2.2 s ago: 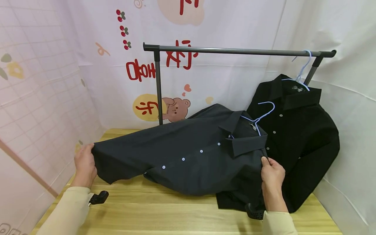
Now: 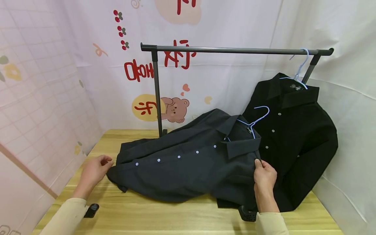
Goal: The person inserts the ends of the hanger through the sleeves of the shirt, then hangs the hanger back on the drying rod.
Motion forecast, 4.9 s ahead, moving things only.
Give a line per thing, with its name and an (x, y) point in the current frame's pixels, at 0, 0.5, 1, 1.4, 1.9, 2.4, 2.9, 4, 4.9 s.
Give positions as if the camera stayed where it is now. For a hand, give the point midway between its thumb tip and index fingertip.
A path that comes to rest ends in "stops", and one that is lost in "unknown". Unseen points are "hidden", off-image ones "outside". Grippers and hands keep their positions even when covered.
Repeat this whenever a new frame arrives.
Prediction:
left hand: (110, 163) (113, 182) unknown
right hand: (258, 160) (257, 163) (258, 164) (258, 165) (257, 163) (254, 163) (253, 165) (247, 161) (246, 158)

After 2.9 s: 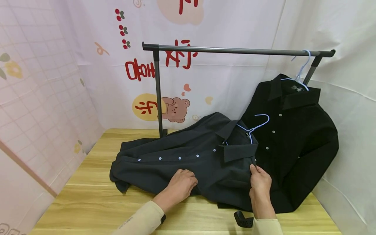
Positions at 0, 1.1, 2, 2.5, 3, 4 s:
light blue hanger: (249, 131) (246, 127) (244, 125) (246, 125) (244, 123) (243, 124)
left hand: (196, 185) (214, 196) (232, 207) (222, 198) (190, 167) (197, 191)
right hand: (253, 165) (247, 161) (247, 158) (251, 159) (245, 156) (245, 157)

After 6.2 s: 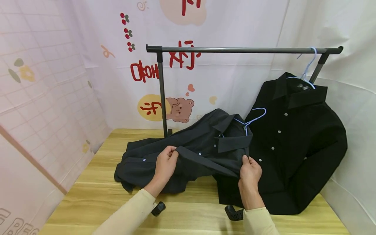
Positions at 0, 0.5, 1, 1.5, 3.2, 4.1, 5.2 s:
light blue hanger: (246, 124) (246, 124) (246, 126) (246, 126) (251, 128) (264, 127) (267, 128)
left hand: (179, 152) (182, 143) (171, 163) (157, 183) (135, 208) (113, 195) (111, 146)
right hand: (245, 156) (246, 156) (247, 158) (246, 159) (252, 161) (263, 161) (266, 162)

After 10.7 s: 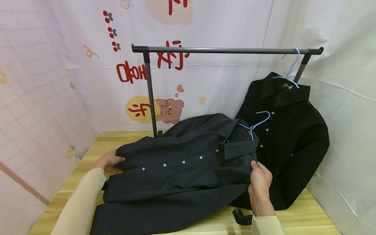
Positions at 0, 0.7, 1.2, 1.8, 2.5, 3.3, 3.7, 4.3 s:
dark gray button-up shirt: (188, 170) (188, 169) (190, 167) (189, 162) (178, 158) (170, 155) stops
light blue hanger: (250, 129) (246, 126) (250, 118) (230, 95) (200, 80) (170, 68) (158, 77) (159, 78)
right hand: (253, 161) (249, 159) (255, 151) (244, 132) (220, 118) (191, 104) (179, 111) (201, 113)

